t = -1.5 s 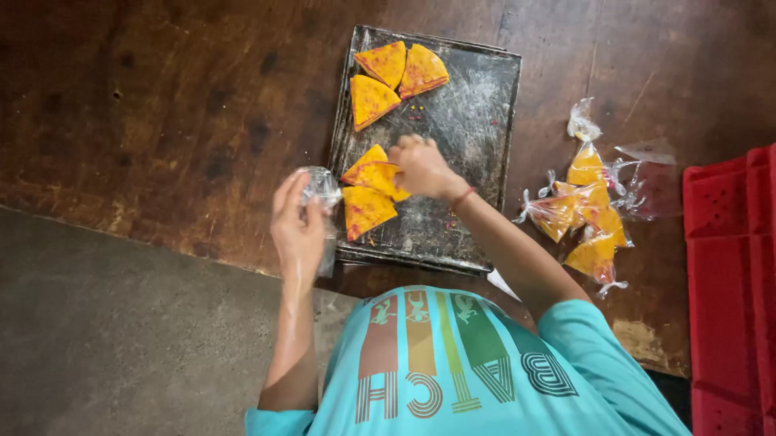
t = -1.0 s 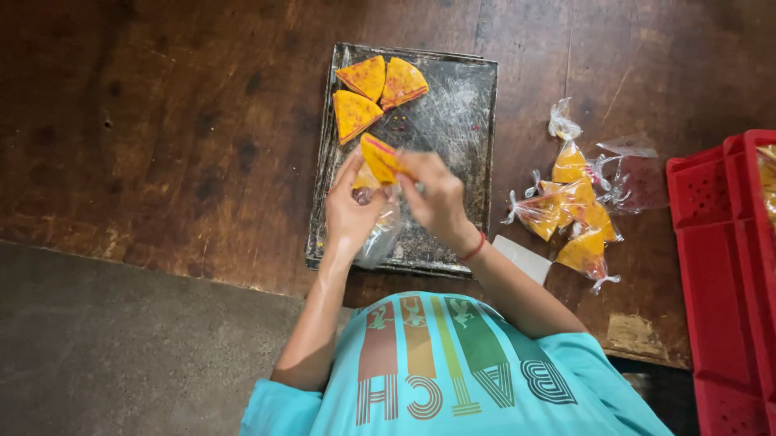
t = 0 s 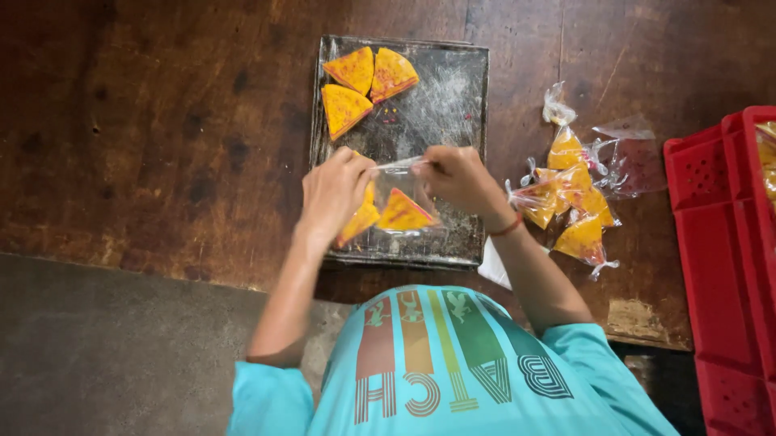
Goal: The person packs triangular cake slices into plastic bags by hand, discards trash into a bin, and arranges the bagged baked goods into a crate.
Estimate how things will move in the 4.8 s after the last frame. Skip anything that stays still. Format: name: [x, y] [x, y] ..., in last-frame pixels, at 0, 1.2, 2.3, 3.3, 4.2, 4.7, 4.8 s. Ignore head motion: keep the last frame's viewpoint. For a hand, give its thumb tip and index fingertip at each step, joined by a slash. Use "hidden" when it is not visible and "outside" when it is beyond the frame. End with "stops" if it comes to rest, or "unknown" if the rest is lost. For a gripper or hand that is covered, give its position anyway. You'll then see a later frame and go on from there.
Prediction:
triangular yellow cake slice: [404, 213] [414, 220] [552, 135] [563, 148] stops
triangular yellow cake slice: [342, 173] [342, 173] [342, 173] [342, 173] [345, 167] [380, 182] [383, 151]
clear plastic bag: [405, 196] [414, 211] [546, 136] [561, 147] stops
clear plastic bag: hidden hidden [397, 222] [389, 240] [342, 206] [339, 196] [342, 193]
left hand: [373, 169]/[374, 166] [402, 191]/[402, 183] [376, 188]/[359, 153] [381, 201]/[380, 195] [322, 200]/[329, 202] [317, 201]/[321, 190] [336, 193]/[325, 177]
right hand: [418, 169]/[425, 173] [411, 183]/[407, 186] [532, 150]/[532, 153] [414, 191]/[419, 181] [366, 180]/[362, 172] [382, 166]/[383, 152] [390, 152]/[396, 137]

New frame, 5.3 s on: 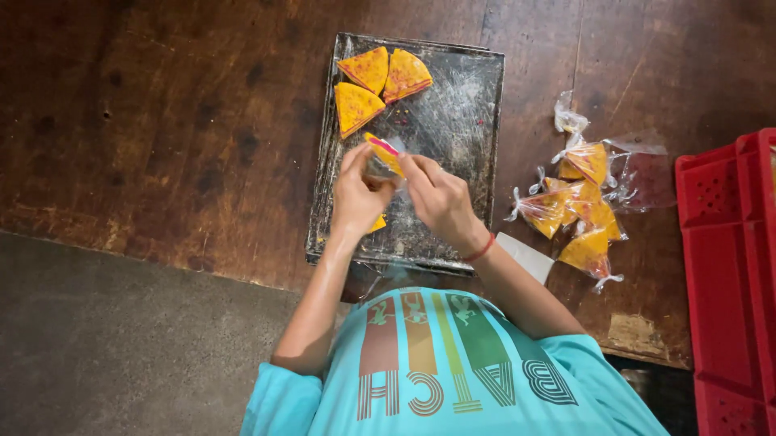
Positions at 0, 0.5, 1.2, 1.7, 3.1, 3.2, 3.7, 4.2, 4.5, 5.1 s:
triangular yellow cake slice: [384, 154] [397, 172] [413, 196] [398, 183] [408, 222] [404, 222] [561, 143] stops
clear plastic bag: [386, 172] [400, 162] [417, 184] [406, 189] [409, 213] [408, 214] [560, 138] stops
clear plastic bag: [373, 279] [373, 279] [373, 279] [373, 279] [373, 279] [373, 279] [373, 279] [292, 230] [316, 200] [388, 201]
left hand: [390, 179]/[375, 145] [402, 194]/[406, 151] [389, 173]/[394, 166] [388, 194]/[384, 195] [393, 193]/[397, 194] [390, 190]/[393, 195] [360, 264]/[303, 228] [285, 240]/[267, 228] [346, 210]/[330, 190] [377, 199]/[379, 199]
right hand: [412, 176]/[405, 152] [410, 188]/[402, 154] [440, 174]/[445, 178] [431, 203]/[432, 199] [429, 195]/[428, 194] [437, 195]/[435, 196] [515, 176]/[513, 171] [465, 193]/[463, 188] [417, 201]/[418, 173] [415, 196]/[424, 181]

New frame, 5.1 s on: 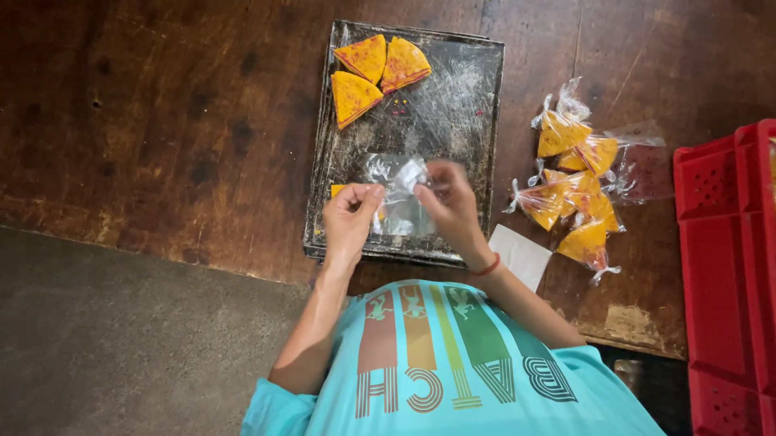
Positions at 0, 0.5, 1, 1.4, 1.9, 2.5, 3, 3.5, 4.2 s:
triangular yellow cake slice: [342, 196] [342, 196] [390, 186] [407, 190] [422, 194] [442, 199] [471, 166] [434, 186] [452, 221]
clear plastic bag: [398, 191] [321, 187] [302, 210] [396, 206] [415, 193] [438, 182] [457, 175] [429, 186] [450, 213]
left hand: [379, 190]/[381, 191] [295, 195]/[287, 191] [314, 212]/[297, 189] [396, 202]/[380, 162] [411, 218]/[416, 175] [399, 181]/[405, 141] [410, 220]/[407, 213] [403, 170]/[409, 172] [417, 192]/[420, 184]
right hand: [418, 188]/[427, 173] [371, 198]/[365, 174] [396, 188]/[388, 176] [417, 197]/[422, 177] [413, 205]/[414, 178] [452, 189]/[456, 187] [465, 218]/[460, 217] [433, 204]/[421, 195] [428, 185]/[421, 186]

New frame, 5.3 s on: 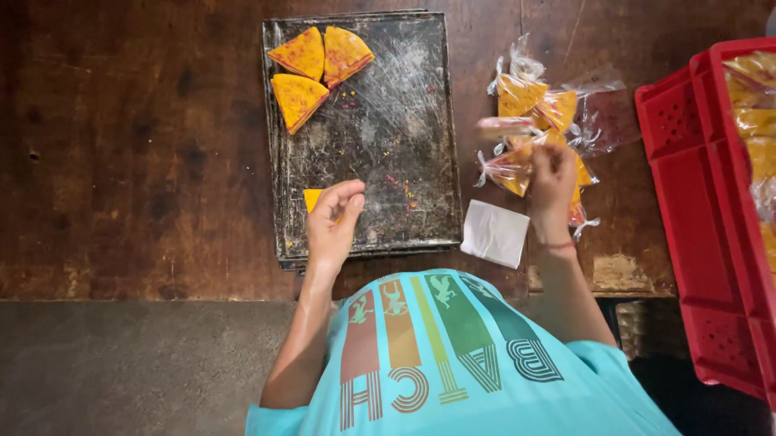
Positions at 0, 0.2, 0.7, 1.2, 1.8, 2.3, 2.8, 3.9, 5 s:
triangular yellow cake slice: [508, 125] [488, 77] stops
triangular yellow cake slice: [314, 199] [314, 199] [314, 199] [314, 199] [314, 199] [314, 199] [314, 199] [303, 225] [373, 159]
clear plastic bag: [508, 125] [496, 73] stops
clear plastic bag: hidden [488, 232] [508, 204] [488, 185] [406, 190] [397, 201] [398, 190] [278, 216] [338, 185]
clear plastic bag: hidden hidden hidden hidden [457, 163] [447, 177] [433, 196] [391, 191] [391, 191]
left hand: [359, 200]/[358, 187] [362, 202]/[362, 191] [367, 206]/[369, 192] [452, 209]/[445, 166] [384, 175]/[386, 176] [390, 187]/[387, 189] [359, 188]/[357, 181] [247, 227]/[251, 204] [322, 183]/[314, 148]
right hand: [527, 152]/[525, 145] [485, 233]/[498, 208] [543, 185]/[538, 181] [525, 171]/[519, 165] [474, 170]/[469, 172] [422, 194]/[424, 152] [453, 152]/[469, 146] [325, 201]/[324, 188] [412, 139]/[415, 126]

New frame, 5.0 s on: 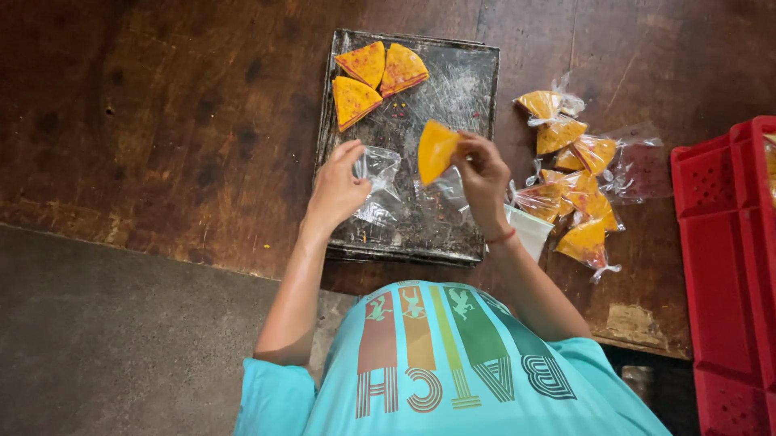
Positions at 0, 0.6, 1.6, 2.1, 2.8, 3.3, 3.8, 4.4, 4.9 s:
triangular yellow cake slice: [435, 150] [391, 165] [403, 198] [402, 146] [415, 225] [404, 224] [571, 147] [573, 176] [573, 176]
clear plastic bag: [378, 184] [397, 184] [405, 183] [401, 154] [413, 220] [403, 221] [561, 149] [568, 175] [568, 175]
clear plastic bag: [446, 191] [446, 191] [446, 191] [446, 191] [446, 191] [446, 191] [468, 167] [462, 174] [445, 174]
left hand: [364, 179]/[362, 147] [382, 171]/[372, 135] [387, 153]/[388, 149] [389, 175]/[386, 176] [407, 198]/[409, 190] [405, 200]/[405, 198] [453, 164]/[439, 137] [437, 178]/[430, 149] [414, 176]/[418, 171]
right hand: [454, 154]/[459, 142] [427, 201]/[410, 183] [439, 154]/[443, 158] [424, 189]/[426, 185] [418, 190]/[414, 190] [420, 198]/[417, 192] [541, 169]/[539, 167] [457, 164]/[451, 164] [448, 168]/[455, 165]

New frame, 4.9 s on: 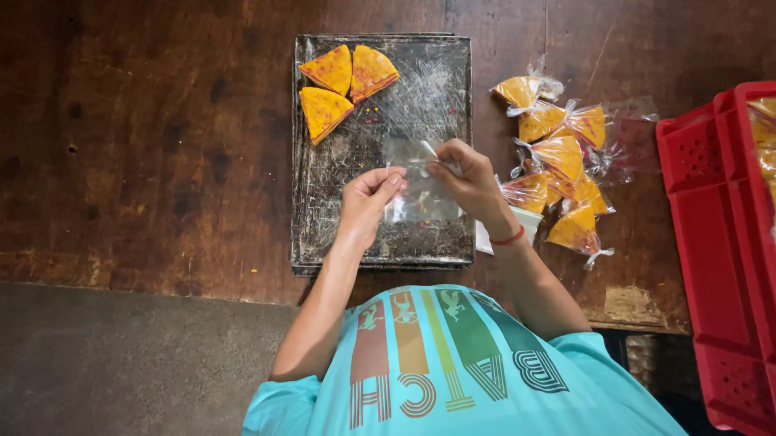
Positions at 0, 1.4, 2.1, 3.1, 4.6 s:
triangular yellow cake slice: [324, 111] [332, 141] [354, 221] [337, 212] [529, 155]
clear plastic bag: [418, 182] [285, 224] [332, 234] [324, 231] [520, 155]
left hand: [397, 179]/[401, 173] [313, 230]/[301, 210] [357, 238]/[357, 193] [360, 236]/[367, 229] [414, 200]/[399, 173]
right hand: [429, 168]/[437, 164] [339, 151]/[339, 109] [387, 248]/[380, 226] [388, 260]/[375, 255] [515, 185]/[512, 183]

